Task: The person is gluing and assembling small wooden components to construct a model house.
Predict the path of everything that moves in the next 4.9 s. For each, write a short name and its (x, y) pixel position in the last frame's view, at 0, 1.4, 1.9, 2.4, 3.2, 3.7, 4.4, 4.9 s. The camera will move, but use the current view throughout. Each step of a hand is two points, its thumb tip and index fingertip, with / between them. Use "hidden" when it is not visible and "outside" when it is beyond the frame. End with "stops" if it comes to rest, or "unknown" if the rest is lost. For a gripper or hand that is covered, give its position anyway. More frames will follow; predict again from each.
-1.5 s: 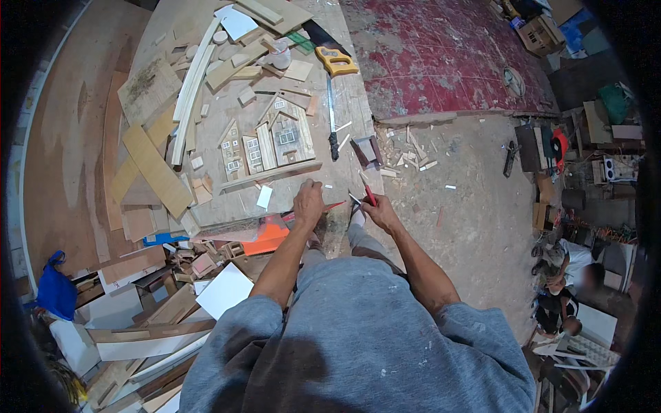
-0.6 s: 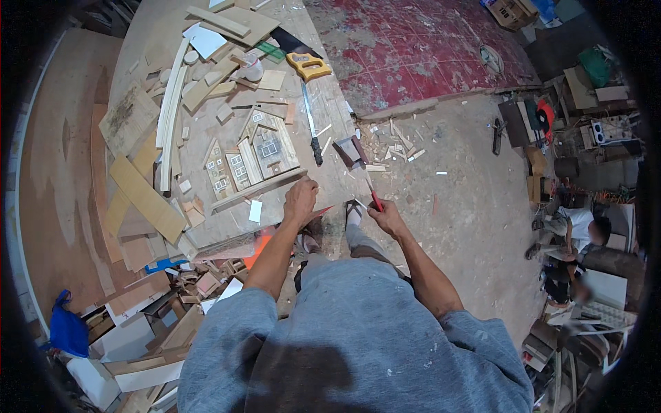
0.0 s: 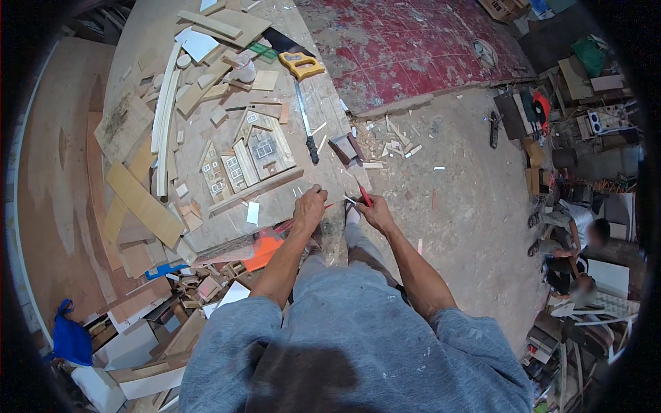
red utility knife: (364, 193) (331, 186) (328, 185) (331, 177) (324, 175) stops
left hand: (323, 198)/(323, 199) (334, 215)/(323, 202) (333, 215)/(323, 201) (329, 213)/(324, 197) (333, 217)/(322, 195) stops
right hand: (357, 205)/(358, 204) (342, 190)/(340, 184) (338, 187)/(337, 182) (336, 188)/(337, 180) (327, 189)/(330, 179) stops

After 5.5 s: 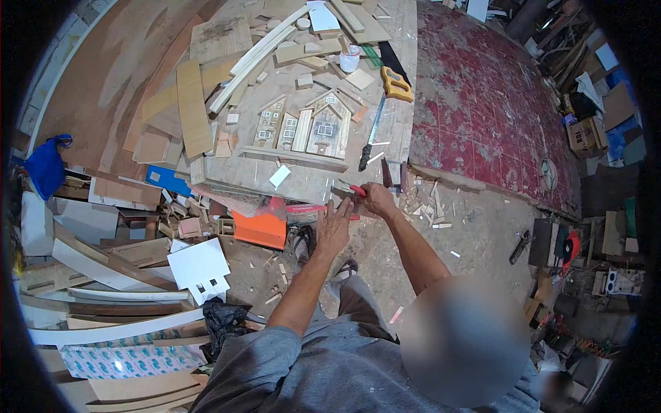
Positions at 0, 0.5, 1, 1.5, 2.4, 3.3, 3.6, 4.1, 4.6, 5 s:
red utility knife: (355, 189) (351, 189) (354, 189) (355, 191) (352, 190) (357, 214) (357, 216) (356, 216) stops
small white rectangular sheet: (280, 176) (280, 176) (281, 174) (340, 201) stops
left hand: (342, 225)/(349, 203) (340, 215)/(335, 203) (279, 182)/(274, 174) (340, 208)/(337, 206) (347, 202)/(342, 199) stops
right hand: (355, 199)/(360, 194) (354, 198)/(357, 193) (358, 198)/(360, 193) (359, 198)/(361, 195) (352, 198)/(359, 196) (360, 214)/(352, 231) (358, 214)/(348, 229) (358, 220)/(345, 231) (356, 220)/(348, 228) (355, 219)/(349, 226)

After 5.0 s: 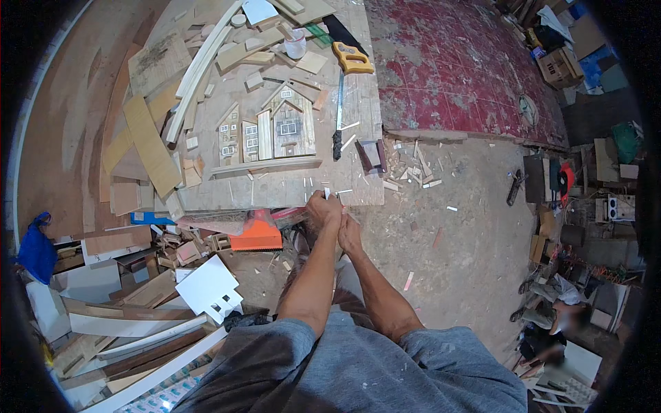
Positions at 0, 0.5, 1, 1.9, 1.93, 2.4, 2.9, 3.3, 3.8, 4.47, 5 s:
red utility knife: (344, 211) hidden hidden hidden hidden hidden (340, 209) (350, 187) (345, 187) (339, 188) (338, 187)
right hand: (344, 209)/(339, 216) (340, 212)/(339, 220) (341, 212)/(341, 224) (340, 208)/(335, 222) (342, 207)/(335, 221) (338, 206)/(335, 222) (346, 213)/(344, 222) (352, 198)/(354, 189) (350, 196)/(350, 189) (341, 194)/(343, 190) (346, 196)/(343, 190)

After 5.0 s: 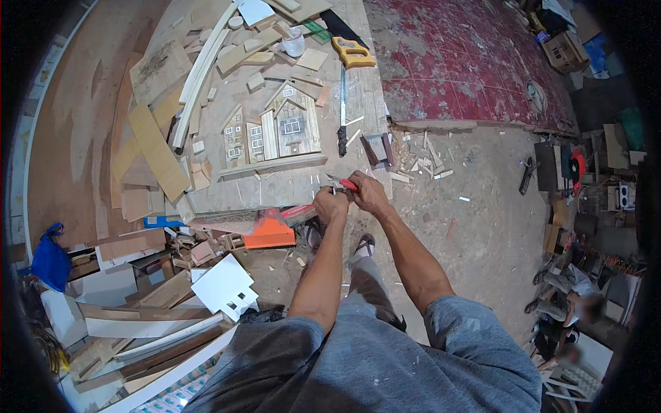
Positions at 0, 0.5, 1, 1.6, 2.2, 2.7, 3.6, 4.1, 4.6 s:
red utility knife: (346, 183) (347, 180) (346, 179) (346, 179) (343, 179) (363, 183) (359, 205) (356, 196) (356, 202)
right hand: (354, 191)/(351, 185) (348, 190)/(350, 186) (348, 186)/(351, 183) (350, 188)/(349, 183) (344, 187)/(348, 183) (353, 191)/(361, 188) (350, 206)/(355, 201) (350, 201)/(354, 193) (358, 201)/(350, 214)

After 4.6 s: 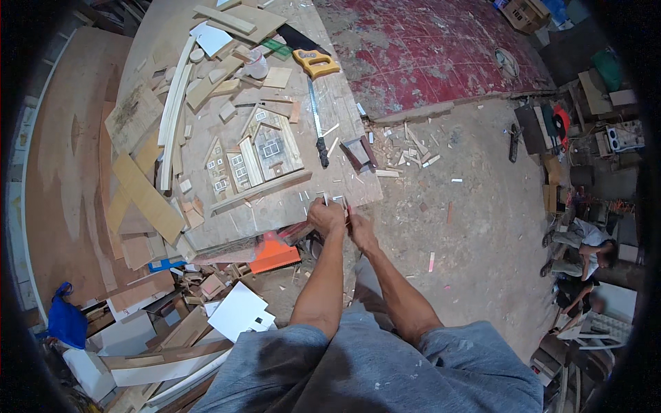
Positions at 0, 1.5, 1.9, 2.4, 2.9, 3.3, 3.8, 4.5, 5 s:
red utility knife: (348, 210) hidden hidden hidden hidden hidden (349, 194) (341, 179) (406, 243)
small white rectangular sheet: (325, 199) (325, 200) (324, 200) (323, 200) (323, 200) (323, 200) (325, 198) (320, 204) (287, 278)
left hand: (328, 200)/(325, 203) (329, 202)/(326, 203) (329, 202)/(327, 204) (330, 203)/(327, 205) (329, 203)/(326, 205) (328, 203)/(326, 205) (330, 202)/(326, 204) (327, 203)/(323, 205) (287, 275)/(283, 264)
right hand: (349, 209)/(345, 222) (344, 217)/(342, 223) (339, 220)/(342, 226) (330, 237)/(341, 228) (330, 234)/(336, 230) (334, 229)/(343, 229) (347, 206)/(351, 195) (347, 189)/(347, 183) (402, 243)/(404, 240)

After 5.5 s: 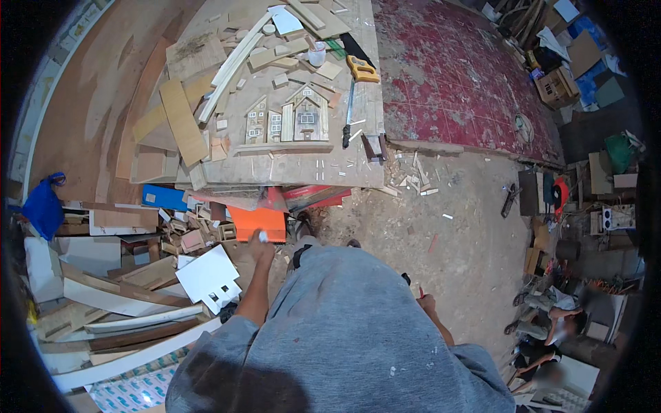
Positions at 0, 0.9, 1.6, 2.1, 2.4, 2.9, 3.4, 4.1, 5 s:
red utility knife: (421, 293) (369, 151) (353, 137) stops
small white rectangular sheet: (263, 236) (247, 172) stops
left hand: (264, 242)/(259, 229) (244, 175)/(242, 165) (273, 100)/(277, 103) (44, 285)/(32, 268) (135, 175)/(135, 170) (306, 167)/(308, 161) (316, 172)/(317, 162) (274, 187)/(276, 180) (250, 221)/(250, 215)
right hand: (416, 301)/(420, 300) (367, 164)/(375, 158) (399, 211)/(407, 206) (363, 280)/(366, 283) (371, 232)/(374, 232) (345, 182)/(348, 176) (365, 200)/(368, 195) (354, 180)/(353, 173) (358, 173)/(354, 168)

